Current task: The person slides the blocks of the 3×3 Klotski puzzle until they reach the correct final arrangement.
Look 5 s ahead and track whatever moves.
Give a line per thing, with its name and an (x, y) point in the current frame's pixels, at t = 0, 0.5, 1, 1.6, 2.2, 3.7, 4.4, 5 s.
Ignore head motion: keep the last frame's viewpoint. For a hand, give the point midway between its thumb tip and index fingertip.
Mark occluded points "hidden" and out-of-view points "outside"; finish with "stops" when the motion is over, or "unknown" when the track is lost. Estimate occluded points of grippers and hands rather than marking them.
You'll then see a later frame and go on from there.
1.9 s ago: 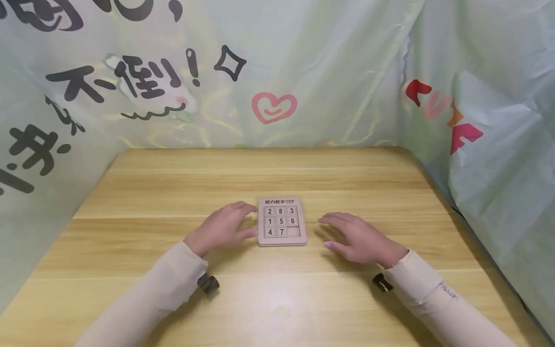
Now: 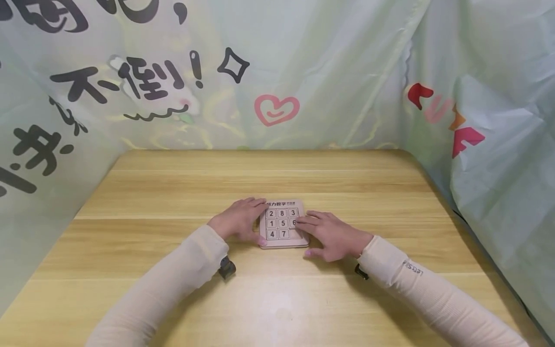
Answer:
number 6 puzzle tile: (294, 223) (294, 224) (295, 229) (295, 234) hidden (296, 234) stops
right hand: (304, 242) (304, 242) (304, 244) (301, 246) (292, 241) (292, 233) (288, 230) (288, 236)

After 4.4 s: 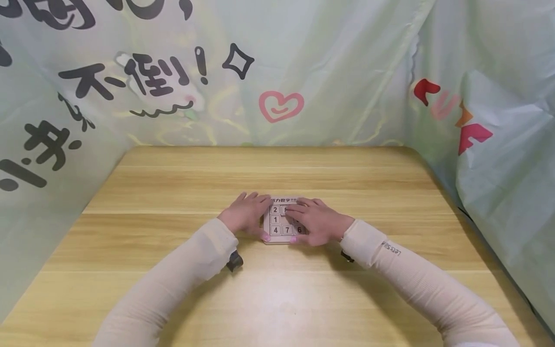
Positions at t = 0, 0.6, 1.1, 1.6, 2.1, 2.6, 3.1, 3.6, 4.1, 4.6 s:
number 2 puzzle tile: (275, 209) (275, 209) (275, 209) (275, 209) (276, 209) (285, 210) stops
right hand: (292, 227) (292, 232) (292, 235) (285, 228) (285, 227) (294, 225) (291, 230) (283, 239) (283, 237) (282, 232)

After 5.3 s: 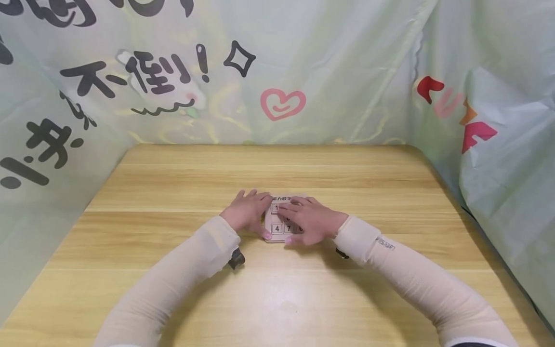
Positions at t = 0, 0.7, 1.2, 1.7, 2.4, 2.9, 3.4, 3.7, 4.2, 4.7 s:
number 8 puzzle tile: (288, 218) (288, 218) (288, 217) (288, 218) (288, 218) (288, 217) (287, 217) (282, 218) (277, 218) (277, 218)
right hand: (285, 226) (295, 233) (298, 236) unknown

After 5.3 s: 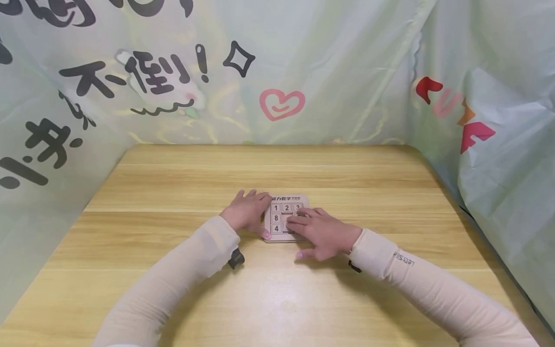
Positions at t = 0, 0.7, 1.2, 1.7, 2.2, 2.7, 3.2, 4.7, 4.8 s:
number 7 puzzle tile: (288, 226) (288, 218) (287, 217) (287, 217) (287, 217) hidden hidden hidden (277, 218)
number 4 puzzle tile: (277, 228) (277, 228) (277, 228) (282, 229) (285, 229) (288, 229) hidden hidden hidden

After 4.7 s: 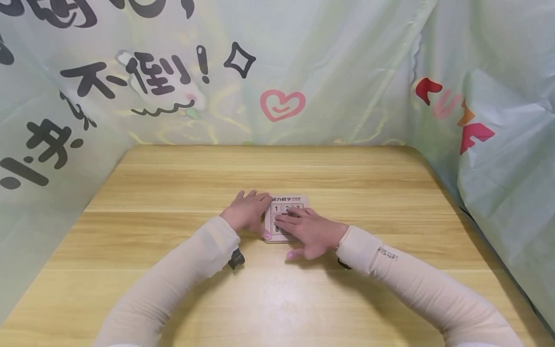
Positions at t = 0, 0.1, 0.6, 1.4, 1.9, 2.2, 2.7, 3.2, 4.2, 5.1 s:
number 8 puzzle tile: (277, 228) (277, 228) (277, 228) (277, 228) (277, 228) (278, 229) (288, 229) stops
right hand: (284, 240) (285, 240) (295, 244) (296, 238) (290, 242) (288, 245) (297, 244) (289, 239) (285, 239) (294, 238)

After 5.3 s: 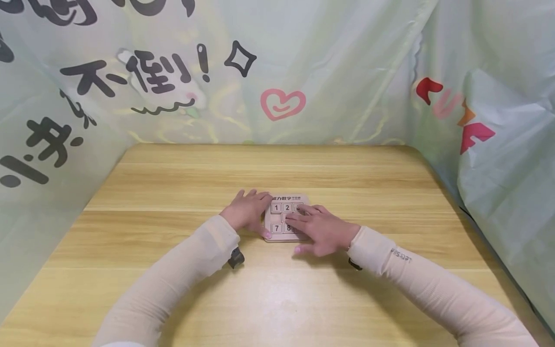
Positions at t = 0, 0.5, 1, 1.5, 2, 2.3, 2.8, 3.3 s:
number 5 puzzle tile: hidden hidden hidden (299, 218) (290, 218) stops
right hand: (293, 236) (283, 236) (294, 235) (305, 235) (296, 235) (295, 235) (305, 247) (304, 239)

